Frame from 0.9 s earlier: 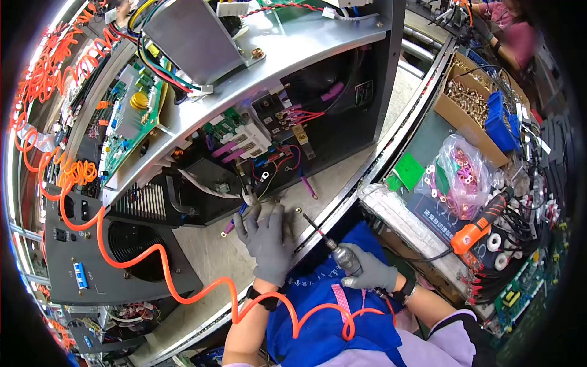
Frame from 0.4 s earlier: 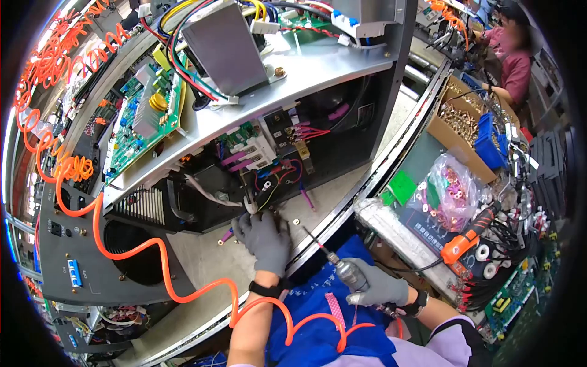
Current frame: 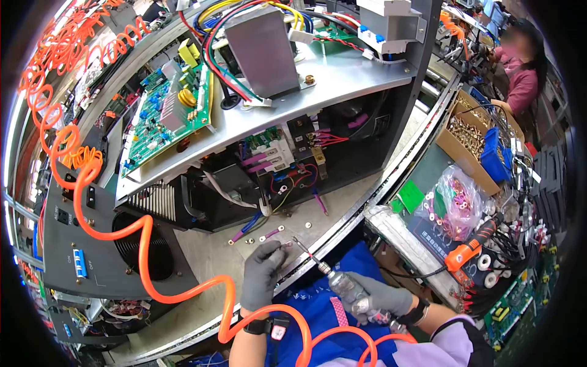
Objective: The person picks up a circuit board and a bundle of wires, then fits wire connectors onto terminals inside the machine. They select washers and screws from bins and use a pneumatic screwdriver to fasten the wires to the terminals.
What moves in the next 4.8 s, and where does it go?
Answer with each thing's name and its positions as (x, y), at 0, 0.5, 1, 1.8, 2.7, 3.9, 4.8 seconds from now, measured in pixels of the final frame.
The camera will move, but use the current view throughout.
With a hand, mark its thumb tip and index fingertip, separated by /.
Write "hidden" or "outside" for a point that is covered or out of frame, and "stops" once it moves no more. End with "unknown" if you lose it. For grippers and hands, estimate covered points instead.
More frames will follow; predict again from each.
pneumatic screwdriver: (347, 287) (329, 310) (330, 314) (355, 291) (365, 262) (347, 230) (340, 231)
small brass screw: (289, 244) (275, 268) (270, 278) (305, 228) (315, 181) hidden hidden
left hand: (278, 252)/(279, 245) (267, 263)/(280, 265) (260, 271)/(270, 274) (264, 242)/(262, 232) (255, 203)/(257, 189) (272, 159)/(266, 151) (273, 167)/(276, 150)
right hand: (354, 309)/(335, 282) (334, 339)/(320, 303) (335, 343)/(317, 306) (360, 320)/(345, 282) (366, 294)/(354, 249) (345, 255)/(334, 224) (335, 255)/(325, 228)

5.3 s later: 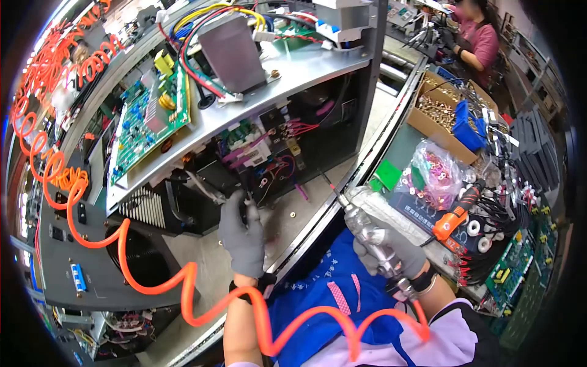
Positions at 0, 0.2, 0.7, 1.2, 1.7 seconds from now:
pneumatic screwdriver: (365, 229) (357, 249) (353, 259) (335, 285) (321, 298)
small brass screw: (271, 207) (271, 207) (272, 228) (274, 252) (259, 279)
left hand: (251, 207)/(241, 192) (257, 231)/(253, 225) (275, 205)/(266, 209) (269, 251)/(277, 254) (253, 275)/(259, 278)
right hand: (371, 237)/(355, 229) (362, 267)/(345, 242) (358, 281)/(341, 253) (343, 308)/(324, 278) (333, 324)/(309, 294)

